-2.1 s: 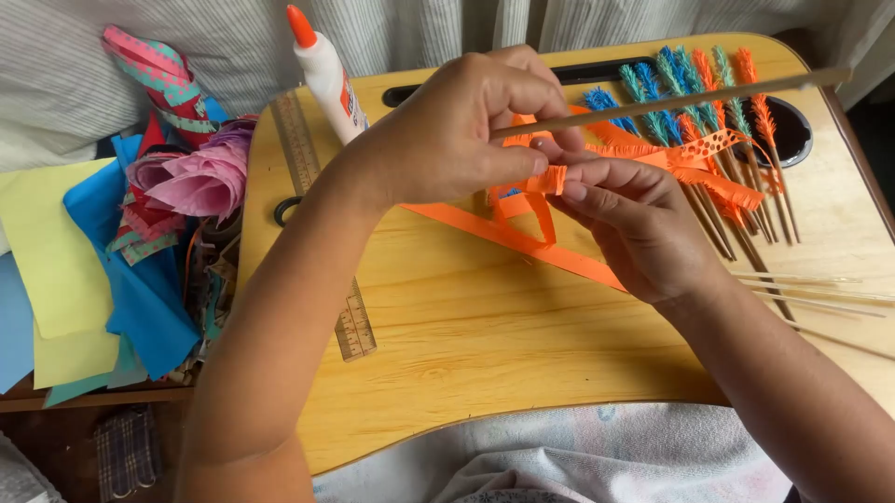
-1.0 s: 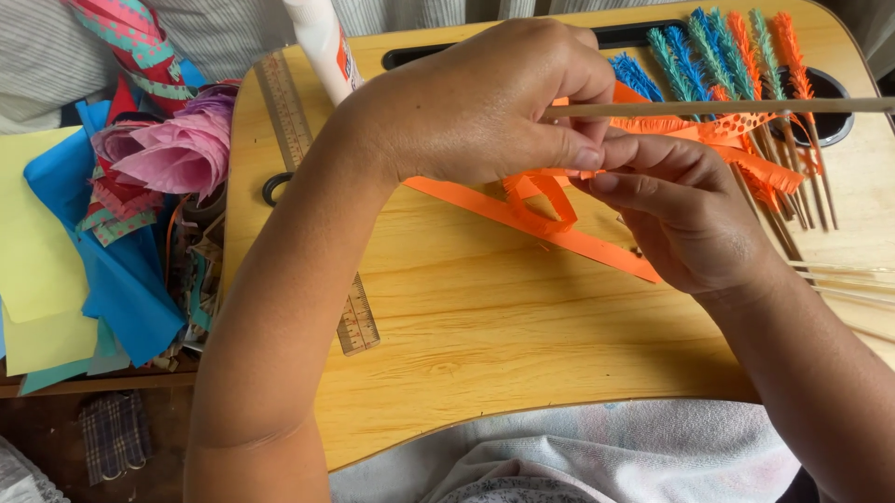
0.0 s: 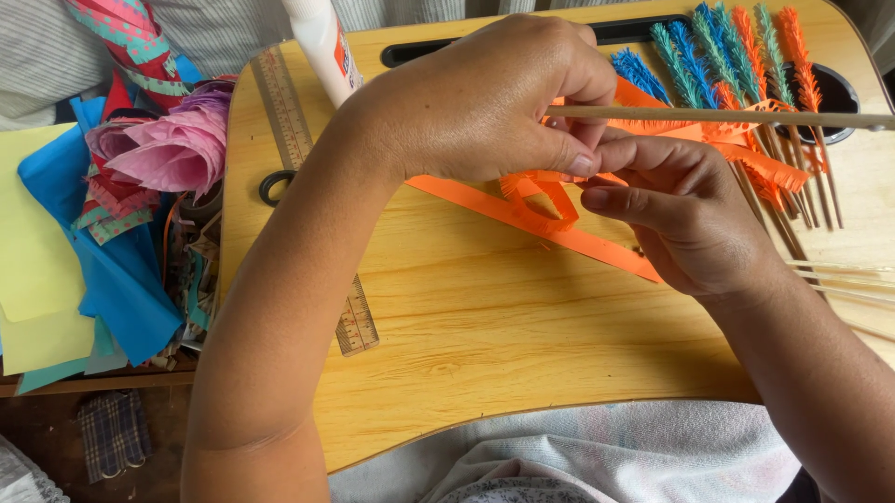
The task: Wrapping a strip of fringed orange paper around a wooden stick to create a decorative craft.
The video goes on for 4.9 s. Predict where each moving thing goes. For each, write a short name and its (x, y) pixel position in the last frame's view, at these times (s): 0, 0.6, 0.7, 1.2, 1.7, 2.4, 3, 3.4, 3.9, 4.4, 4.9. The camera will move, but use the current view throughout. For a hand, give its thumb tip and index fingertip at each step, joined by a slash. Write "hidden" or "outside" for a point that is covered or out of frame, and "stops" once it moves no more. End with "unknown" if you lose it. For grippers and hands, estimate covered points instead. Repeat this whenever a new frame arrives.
wooden stick: (720, 116) (723, 120) (724, 119) (613, 47) (585, 200) (564, 189) (565, 198) (563, 193) (560, 192) (558, 190) (550, 185)
fringed orange paper strip: (545, 189) (545, 189) (546, 189) (601, 150) (618, 142) (613, 147) (612, 151) (610, 146) (610, 148) (609, 152) (621, 152)
left hand: (590, 163)/(554, 148) (586, 161)/(545, 135) (588, 163)/(543, 132) (541, 142)/(566, 157) (528, 254)/(547, 255) (517, 246)/(536, 254) (520, 246)/(540, 258) (517, 244)/(537, 252) (515, 242)/(523, 242) (502, 237)/(505, 238) (498, 234)/(507, 233)
right hand: (589, 201)/(575, 163) (590, 194)/(579, 165) (590, 191)/(582, 166) (644, 132)/(656, 128) (670, 114)/(677, 113) (653, 126)/(658, 108) (650, 123)/(662, 117) (681, 124)/(660, 110) (669, 136)/(653, 109) (698, 114)/(682, 123) (679, 120)/(665, 111)

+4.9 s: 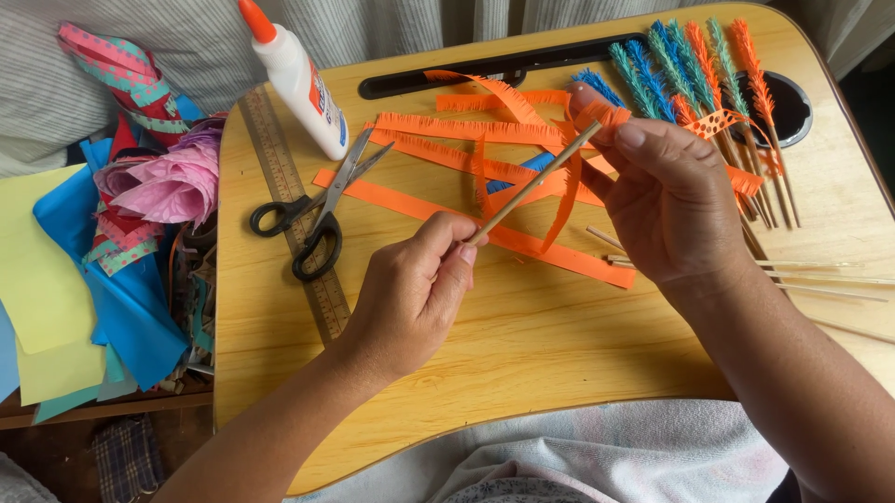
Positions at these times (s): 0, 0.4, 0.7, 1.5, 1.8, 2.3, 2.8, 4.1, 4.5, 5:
left hand: (466, 252)/(476, 250) (472, 255)/(478, 251) (474, 257)/(479, 252) (479, 262)/(478, 254) (480, 264)/(482, 260) (480, 261)/(479, 259) (479, 263)/(481, 260) (476, 260)/(477, 251) (471, 254)/(476, 248) (462, 244)/(467, 238)
right hand: (623, 139)/(609, 132) (618, 140)/(622, 136) (616, 142)/(618, 139) (608, 145)/(612, 131) (603, 150)/(607, 132) (639, 141)/(615, 131) (615, 149)/(618, 132) (607, 147)/(612, 132) (606, 151)/(617, 134) (614, 149)/(610, 126)

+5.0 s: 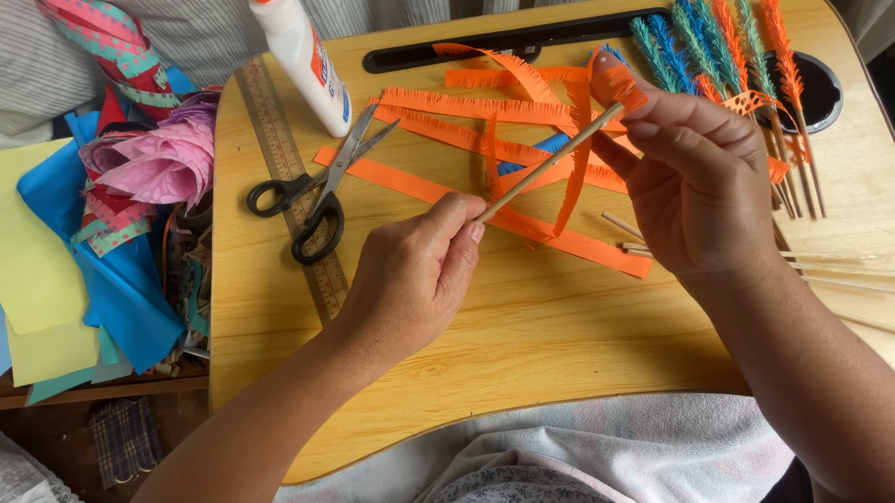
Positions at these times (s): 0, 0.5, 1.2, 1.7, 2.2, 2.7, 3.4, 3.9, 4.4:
wooden stick: (522, 186) (530, 188) (539, 189) (530, 201) (574, 118) (569, 94) (564, 100) (563, 97) (563, 81)
fringed orange paper strip: (580, 142) (584, 142) (581, 137) (586, 116) outside outside outside (552, 6) (563, 6)
left hand: (474, 228)/(478, 221) (478, 233)/(483, 229) (489, 234)/(493, 221) (502, 153)/(508, 99) (591, 20)/outside (577, 12)/outside (574, 2)/outside (580, 1)/outside (587, 6)/outside
right hand: (638, 129)/(636, 104) (638, 134)/(654, 111) (634, 133)/(641, 108) (641, 105)/(647, 84) outside outside outside outside outside

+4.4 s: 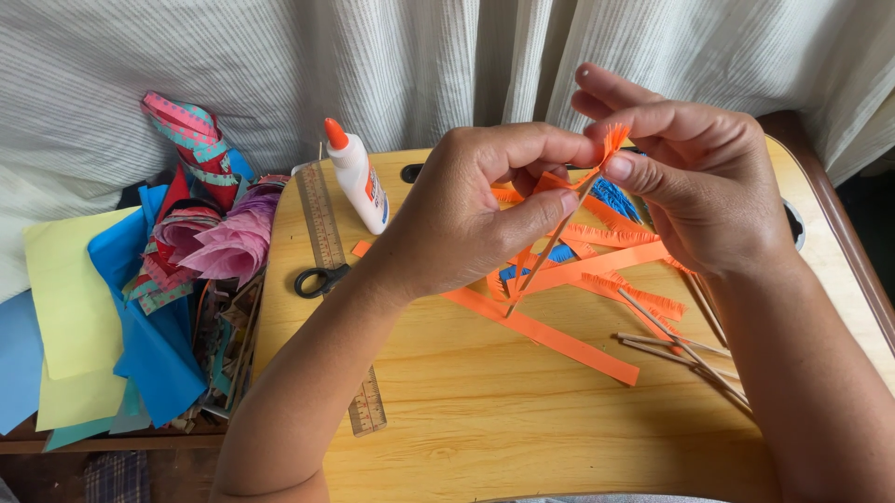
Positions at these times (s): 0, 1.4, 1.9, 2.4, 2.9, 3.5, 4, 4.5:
wooden stick: (559, 231) (583, 247) (617, 224) (656, 198) (659, 167) (636, 164) (631, 159) (610, 174)
fringed orange paper strip: (559, 184) (583, 197) (672, 185) (685, 280) (643, 247) (622, 225) (621, 228) (599, 233)
left hand: (575, 193)/(604, 157) (567, 216)/(596, 156) (611, 291)/(661, 216) (623, 254)/(604, 198) (598, 203)/(597, 209) (592, 196)/(598, 198) (591, 199)/(604, 190) (587, 204)/(601, 198)
right hand: (609, 171)/(605, 128) (663, 185)/(658, 162) (675, 187)/(665, 171) (774, 175)/(770, 152) (758, 154)/(764, 116) (733, 134)/(732, 105) (706, 123)/(710, 93) (663, 150)/(669, 118)

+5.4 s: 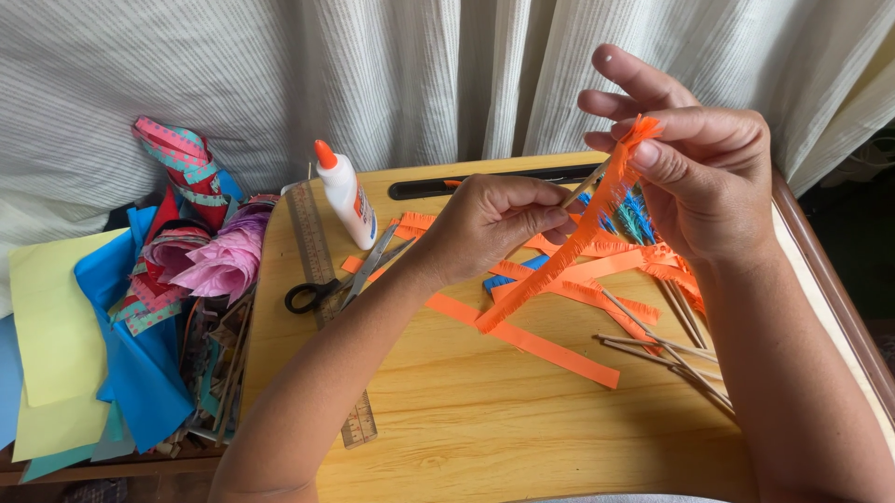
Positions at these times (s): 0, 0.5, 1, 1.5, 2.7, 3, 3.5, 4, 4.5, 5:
wooden stick: (586, 183) (585, 187) (589, 170) (588, 169) (583, 164) (592, 165) (594, 176) (597, 187) (586, 196) (589, 186)
fringed orange paper strip: (576, 240) (574, 241) (580, 231) (582, 232) (589, 210) (592, 176) (594, 170) (539, 161) (538, 175) (535, 184)
left hand: (563, 217)/(581, 206) (565, 216)/(579, 217) (560, 199)/(575, 190) (554, 197)/(572, 187) (616, 219)/(552, 189) (556, 182)/(571, 141) (556, 189)/(566, 160) (525, 181)/(547, 165) (543, 199)/(565, 175) (575, 194)/(577, 164)
right hand: (631, 153)/(628, 130) (638, 155)/(626, 136) (654, 148)/(639, 121) (656, 144)/(645, 118) (653, 132)/(658, 123) (639, 140)/(652, 133) (660, 130)/(679, 126) (664, 126)/(666, 118) (637, 145)/(639, 131) (622, 160)/(628, 141)

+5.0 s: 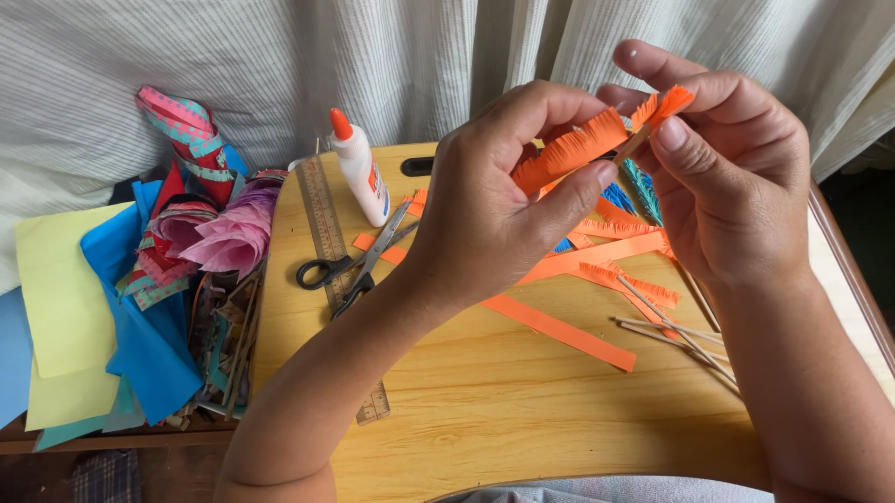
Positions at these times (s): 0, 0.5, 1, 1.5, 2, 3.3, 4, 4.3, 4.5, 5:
wooden stick: (618, 158) (609, 164) (605, 171) (585, 208) (576, 223) (586, 180) (602, 206) (603, 210) (617, 204) (626, 189)
fringed orange paper strip: (562, 154) (548, 158) (548, 166) (546, 170) (545, 172) (545, 254) (615, 203) (611, 302) (610, 268) (635, 274)
left hand: (607, 163)/(611, 131) (597, 146)/(599, 144) (600, 152)/(597, 156) (597, 158)/(595, 164) (595, 159)/(595, 171) (595, 183)/(601, 176) (614, 215)/(626, 161) (625, 216)/(622, 225) (556, 249)/(553, 193) (545, 212)/(511, 226)
right hand: (656, 129)/(663, 109) (641, 148)/(644, 128) (631, 154)/(642, 129) (620, 165)/(632, 139) (614, 170)/(621, 137) (620, 184)/(634, 147) (654, 216)/(672, 181) (698, 223)/(706, 185) (757, 202)/(755, 173) (724, 197)/(753, 158)

